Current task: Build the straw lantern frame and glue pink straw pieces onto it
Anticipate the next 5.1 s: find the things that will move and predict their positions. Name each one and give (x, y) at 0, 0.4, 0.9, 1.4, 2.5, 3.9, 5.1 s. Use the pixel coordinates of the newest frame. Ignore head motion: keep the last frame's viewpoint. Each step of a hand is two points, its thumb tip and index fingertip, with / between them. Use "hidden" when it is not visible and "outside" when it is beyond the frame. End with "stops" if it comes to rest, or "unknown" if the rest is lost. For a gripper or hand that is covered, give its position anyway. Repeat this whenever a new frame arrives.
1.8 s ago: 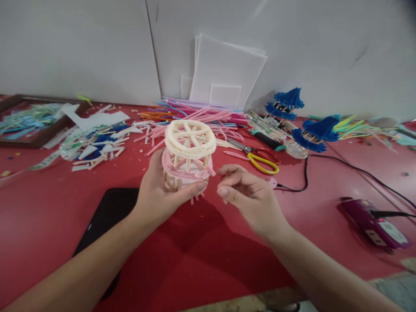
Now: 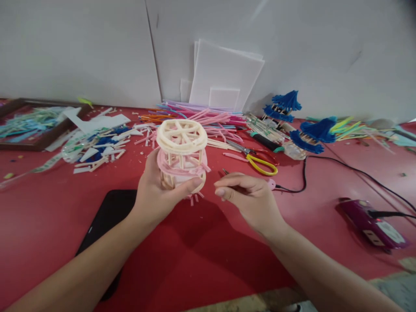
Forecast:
cream and pink straw lantern frame: (182, 156) (177, 153) (175, 152) (175, 153) (164, 153) (202, 178) (199, 176)
pink hot glue gun: (231, 179) (231, 179) (231, 179) (231, 179) (231, 179) (266, 198) (270, 206)
left hand: (201, 179)/(177, 149) (195, 175)/(172, 149) (194, 174)/(172, 149) (194, 172)/(172, 148) (187, 183)/(167, 144) (208, 206)/(211, 158) (211, 207)/(209, 171)
right hand: (213, 191)/(214, 186) (216, 184)/(213, 191) (218, 185)/(215, 168) (230, 169)/(227, 172) (166, 120)/(166, 105) (224, 196)/(220, 190) (232, 190)/(229, 169)

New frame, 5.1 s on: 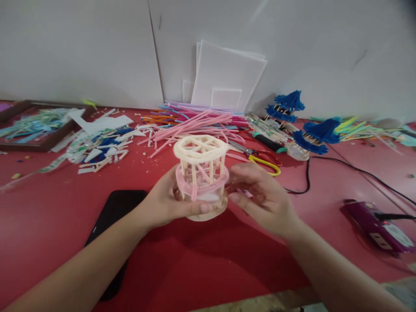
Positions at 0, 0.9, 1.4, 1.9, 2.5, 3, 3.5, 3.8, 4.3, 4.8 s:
cream and pink straw lantern frame: (202, 177) (180, 158) (188, 160) (190, 160) (193, 160) (190, 158) (187, 157) (164, 146) (175, 151) (192, 159)
left hand: (214, 208)/(212, 172) (208, 183)/(186, 145) (209, 190)/(196, 161) unknown
right hand: (234, 191)/(231, 171) (252, 192)/(246, 177) (256, 200)/(251, 191) (261, 200)/(254, 195) (260, 199)/(257, 199) (261, 198)/(260, 199) (258, 198)/(256, 198) (250, 191)/(236, 180) (207, 200)/(208, 197) (228, 185)/(227, 188)

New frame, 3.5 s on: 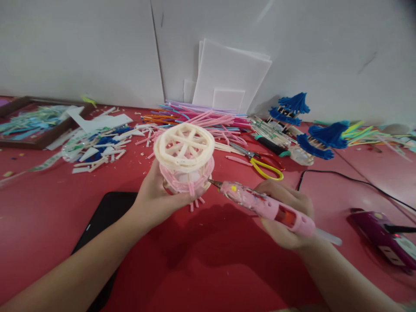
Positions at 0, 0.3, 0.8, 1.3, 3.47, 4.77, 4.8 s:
cream and pink straw lantern frame: (185, 159) (161, 146) (172, 152) (190, 161) (207, 176) (200, 170) (197, 169)
short pink straw piece: hidden hidden hidden (223, 187) (222, 201) (219, 198) (216, 197)
left hand: (207, 190)/(193, 158) (187, 163)/(172, 138) (198, 173)/(179, 141) (207, 192)/(191, 151) (209, 210)/(195, 157) (212, 212)/(201, 156) (212, 211)/(203, 156)
right hand: (260, 205)/(258, 205) (251, 196)/(237, 183) (206, 204)/(207, 201) (228, 190)/(227, 193) (222, 199)/(217, 208) (234, 193)/(227, 205) (237, 191)/(230, 202)

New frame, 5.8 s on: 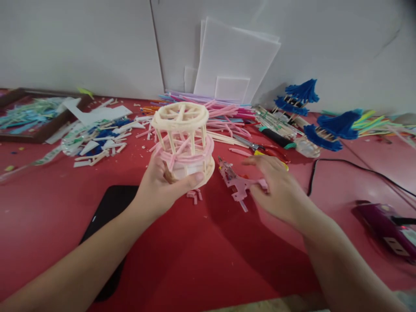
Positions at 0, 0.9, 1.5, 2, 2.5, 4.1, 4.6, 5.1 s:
cream and pink straw lantern frame: (184, 143) (184, 140) (190, 141) (189, 141) (187, 140) (162, 134) (142, 127) (116, 117)
left hand: (207, 170)/(197, 138) (206, 178)/(180, 137) (205, 181)/(175, 141) (205, 180)/(176, 142) (204, 176)/(174, 138) (190, 152)/(166, 158) unknown
right hand: (256, 182)/(242, 166) (259, 199)/(252, 193) (260, 195)/(257, 195) (260, 194)/(258, 198) (258, 194)/(257, 199) (205, 220)/(205, 210) (205, 210)/(205, 220) (202, 161)/(190, 156)

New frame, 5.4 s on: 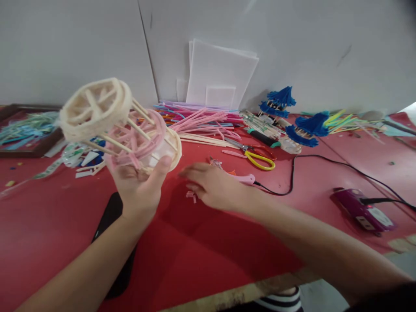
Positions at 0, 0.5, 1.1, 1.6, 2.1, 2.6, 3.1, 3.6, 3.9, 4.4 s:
cream and pink straw lantern frame: (124, 133) (154, 135) (180, 145) (183, 147) (191, 151) (195, 153) (195, 155) stops
short pink straw piece: hidden hidden (208, 207) (216, 188) (220, 173) (220, 173) (215, 175) stops
small bunch of pink straw cuttings: (192, 195) (206, 210) stops
left hand: (173, 155)/(147, 137) (190, 156)/(160, 132) (201, 168)/(179, 142) (200, 176)/(176, 143) (201, 179)/(175, 144) (204, 182)/(176, 145) (202, 183)/(176, 145) (202, 183)/(179, 146) stops
right hand: (190, 183)/(177, 176) (212, 202)/(200, 204) (210, 200)/(207, 207) (223, 184)/(213, 187) (221, 174)/(220, 171) (224, 177)/(235, 172) (220, 178)/(231, 173) (216, 181)/(229, 179) stops

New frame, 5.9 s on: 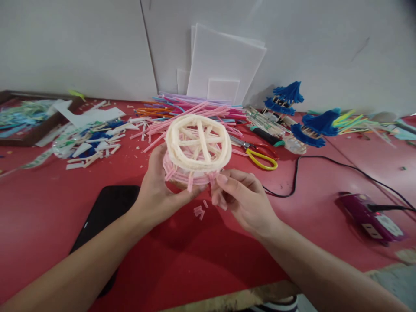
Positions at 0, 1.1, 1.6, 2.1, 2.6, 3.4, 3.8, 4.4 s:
cream and pink straw lantern frame: (196, 152) (194, 150) (199, 154) (170, 141) (177, 144) (186, 149) stops
short pink straw piece: (212, 178) (209, 178) (199, 170) (171, 165) (179, 171) (186, 178) stops
left hand: (201, 183)/(179, 143) (201, 185)/(180, 141) (207, 191)/(200, 151) (197, 172)/(184, 140) (198, 175)/(180, 143) (200, 180)/(185, 149) (199, 182)/(183, 148) (201, 179)/(186, 149)
right hand: (217, 175)/(215, 192) (220, 177)/(219, 187) (215, 176)/(214, 178) (248, 186)/(231, 166) (250, 197)/(244, 187) (249, 198)/(247, 198) (252, 196)/(250, 200) (252, 196)/(250, 198)

